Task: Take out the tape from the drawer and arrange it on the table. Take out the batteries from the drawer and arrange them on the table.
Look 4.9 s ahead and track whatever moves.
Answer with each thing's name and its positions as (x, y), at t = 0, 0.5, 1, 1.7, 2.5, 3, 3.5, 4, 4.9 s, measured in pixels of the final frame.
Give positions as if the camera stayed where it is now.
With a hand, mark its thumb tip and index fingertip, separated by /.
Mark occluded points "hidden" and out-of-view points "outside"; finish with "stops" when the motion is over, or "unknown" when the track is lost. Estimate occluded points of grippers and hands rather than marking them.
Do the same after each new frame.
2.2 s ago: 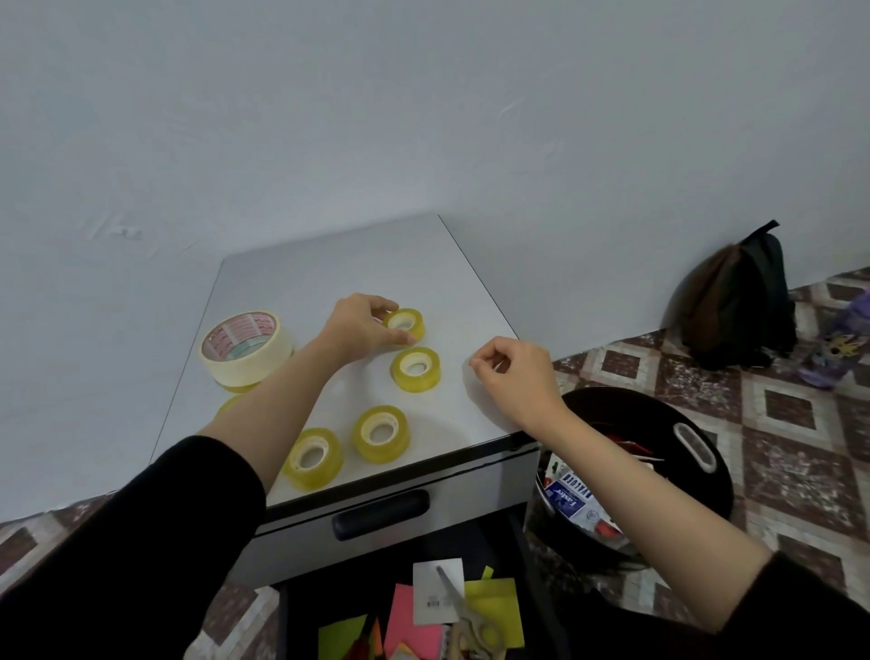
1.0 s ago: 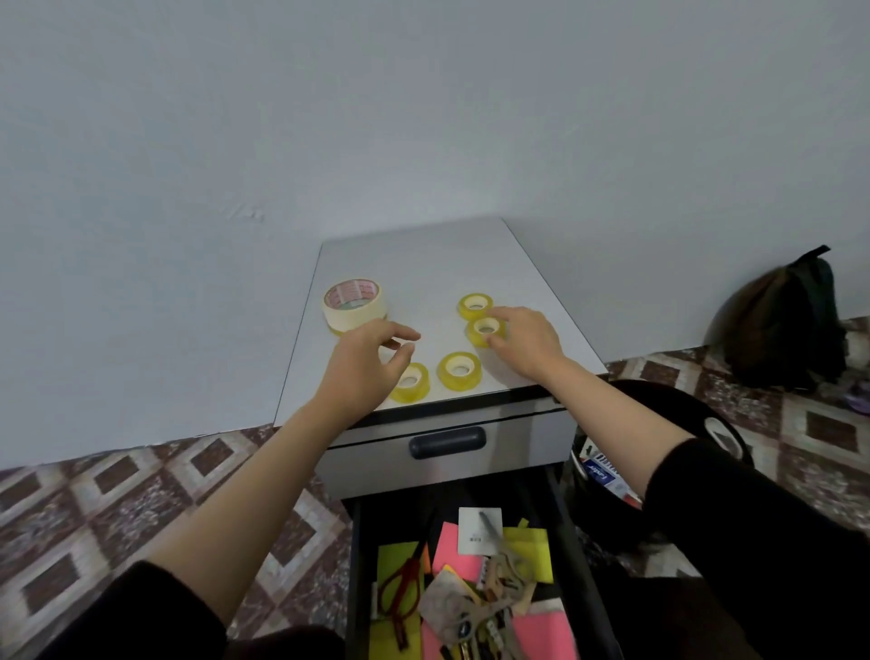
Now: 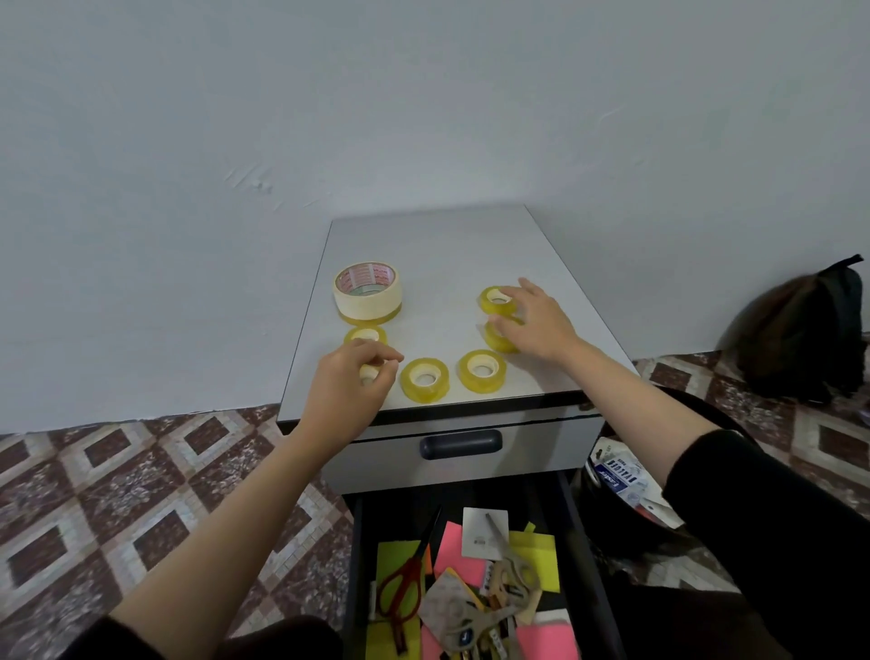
small yellow tape roll: (499, 336) (491, 339) (489, 335) (479, 339) (481, 341) (490, 341) (493, 345) stops
small yellow tape roll: (481, 370) (481, 370) (476, 370) (462, 371) stops
left hand: (389, 359)/(399, 356) (372, 365)/(378, 360) (409, 388)/(414, 373) (399, 394)/(391, 345) (368, 387)/(355, 339) (388, 388)/(364, 327) (390, 376)/(370, 324) (408, 348)/(392, 310) (418, 621)/(413, 605)
right hand: (493, 318)/(499, 291) (488, 320)/(491, 295) (456, 368)/(459, 335) (446, 337)/(462, 307) (442, 388)/(434, 347) (464, 381)/(487, 336) (493, 335)/(496, 330) (525, 340)/(502, 305) (522, 599)/(517, 594)

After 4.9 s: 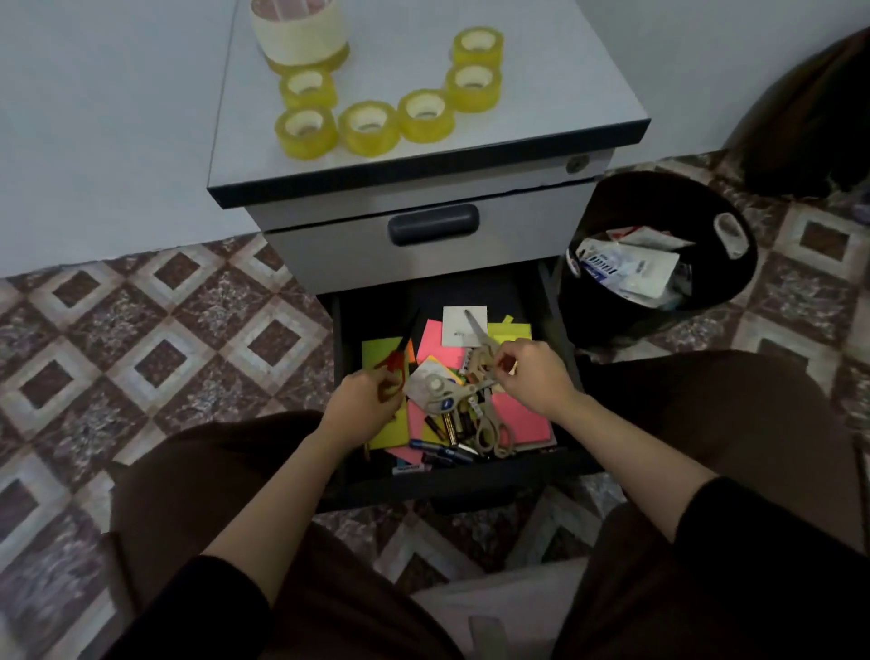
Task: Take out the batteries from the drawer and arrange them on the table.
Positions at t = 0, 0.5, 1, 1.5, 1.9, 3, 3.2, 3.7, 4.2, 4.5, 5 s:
bunch of blue and copper batteries: hidden hidden (438, 390) (448, 394) (449, 396) (432, 414) (423, 419) (425, 429) (431, 421) (434, 416) (418, 406)
bunch of black and gold batteries: hidden hidden (469, 412) (466, 417) (467, 416) (477, 405) (471, 406) (457, 408) (459, 415) (454, 415) (448, 412)
left hand: (401, 388)/(396, 378) (412, 413)/(408, 396) (430, 423)/(432, 397) (442, 416)/(442, 376) (449, 409)/(450, 366) (440, 423)/(435, 410) (430, 427)/(425, 415) (440, 431)/(422, 448) (440, 423)/(427, 439) (441, 425)/(429, 434) (430, 406)/(424, 412)
right hand: (497, 366)/(493, 364) (484, 400)/(482, 398) (466, 426)/(467, 372) (466, 428)/(455, 390) (467, 428)/(461, 394) (476, 392)/(472, 369) (475, 399)/(473, 386) (455, 416)/(461, 423) (467, 413)/(472, 414) (465, 413)/(467, 419) (460, 403)/(457, 400)

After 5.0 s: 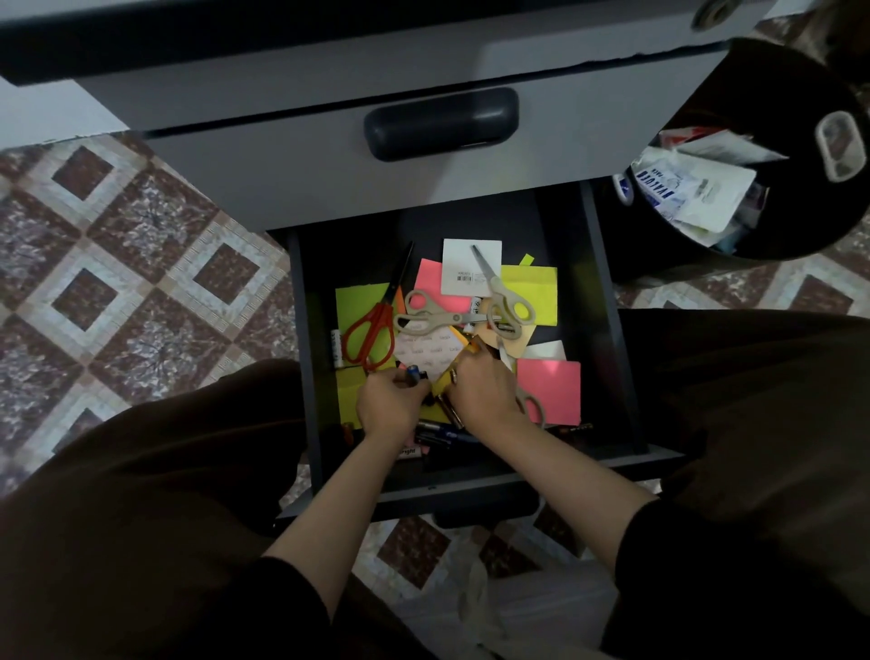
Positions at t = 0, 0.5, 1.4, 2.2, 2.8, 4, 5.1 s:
bunch of blue and copper batteries: (412, 376) (415, 382) (393, 336) outside outside outside outside
bunch of black and gold batteries: (450, 382) (463, 380) (519, 313) outside outside outside outside
left hand: (427, 376)/(419, 383) (426, 381)/(420, 380) (433, 337)/(433, 334) outside outside outside outside
right hand: (466, 373)/(460, 367) (455, 384)/(464, 387) (493, 314)/(485, 278) outside outside outside outside

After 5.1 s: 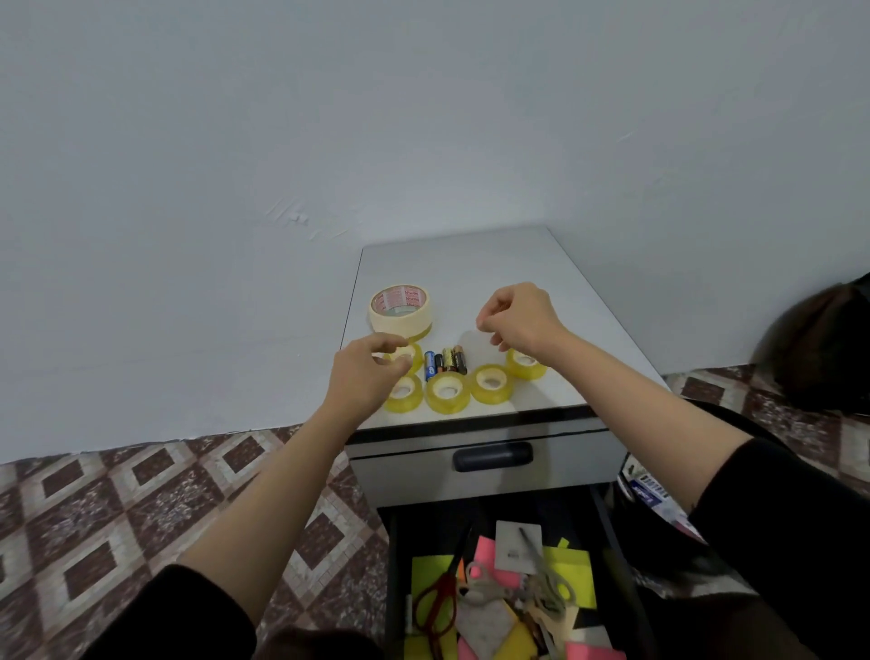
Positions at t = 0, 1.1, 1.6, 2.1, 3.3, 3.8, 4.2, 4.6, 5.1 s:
left hand: (410, 354)/(409, 341) (397, 562)/(408, 557) (469, 643)/(444, 593) (438, 644)/(433, 608) (438, 608)/(440, 608) (436, 629)/(428, 641) outside/(420, 641) outside/(433, 627) (458, 654)/(440, 647)
right hand: (491, 326)/(485, 327) (560, 592)/(548, 594) (536, 620)/(530, 624) (538, 624)/(529, 627) (546, 641)/(539, 649) (544, 639)/(539, 646) (545, 645)/(541, 648) (543, 633)/(543, 632) (533, 647)/(543, 654)

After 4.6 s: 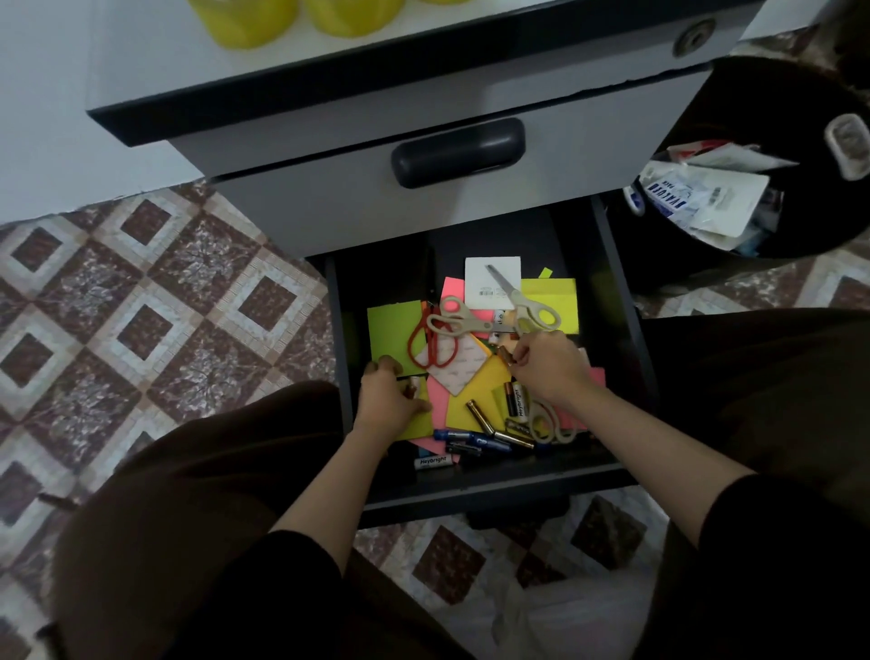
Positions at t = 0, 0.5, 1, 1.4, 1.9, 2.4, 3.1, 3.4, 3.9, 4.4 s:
bunch of black and orange batteries: (506, 357) (502, 359) (511, 388) (504, 399) (504, 392) (501, 388) (495, 400) (488, 396) (480, 401) (477, 402)
left hand: (430, 407)/(399, 370) (427, 390)/(408, 386) (432, 401)/(408, 390) (433, 401)/(413, 406) (433, 401)/(413, 408) (435, 400)/(413, 405) (433, 398)/(410, 398) (433, 399)/(410, 400) (426, 398)/(405, 405) (432, 382)/(426, 383)
right hand: (518, 363)/(518, 360) (507, 375)/(517, 380) (519, 400)/(527, 397) (516, 408)/(523, 403) (501, 397)/(517, 386) (498, 398)/(514, 378) (513, 392)/(504, 374) (508, 399)/(509, 405) (495, 398)/(490, 385) (485, 407)/(492, 418)

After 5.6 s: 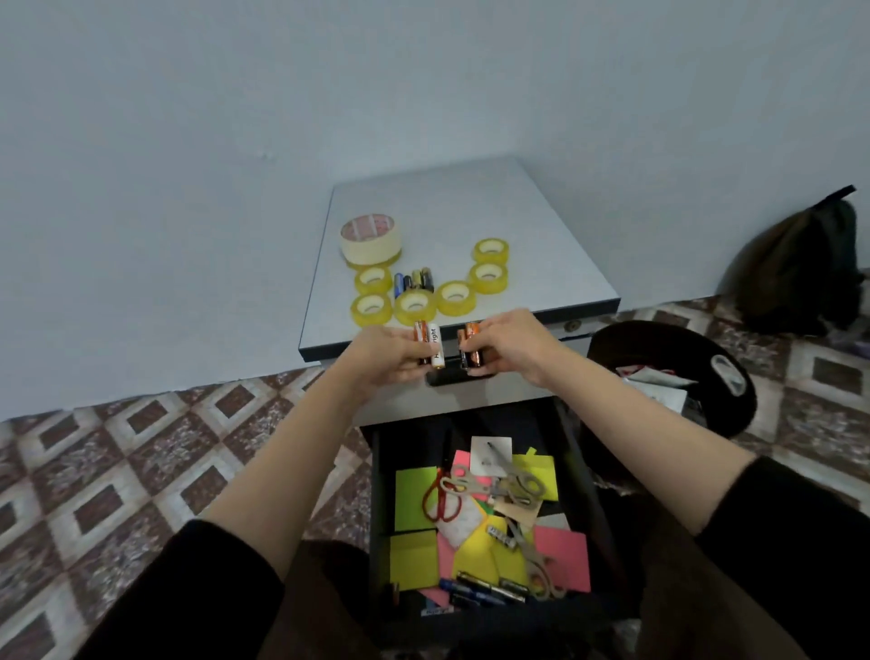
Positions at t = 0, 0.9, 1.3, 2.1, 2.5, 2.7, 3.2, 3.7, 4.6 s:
bunch of white and copper batteries: (430, 343) (442, 272) (443, 277) (454, 276) (440, 277) stops
bunch of black and orange batteries: (470, 346) (488, 251) (487, 256) (489, 257) (490, 252) (486, 254) (469, 268) (461, 269) (455, 273)
left hand: (442, 349)/(437, 344) (451, 275)/(438, 266) (455, 279)/(440, 272) (467, 268)/(433, 258) (456, 265)/(423, 263) (453, 272)/(419, 263) (448, 270)/(412, 267) (431, 260)/(402, 265) (413, 259)/(393, 266)
right hand: (459, 350)/(461, 341) (482, 256)/(480, 242) (480, 258)/(476, 246) (480, 259)/(477, 247) (483, 255)/(480, 240) (476, 256)/(478, 243) (458, 265)/(463, 260) (452, 266)/(456, 257) (463, 250)/(462, 250)

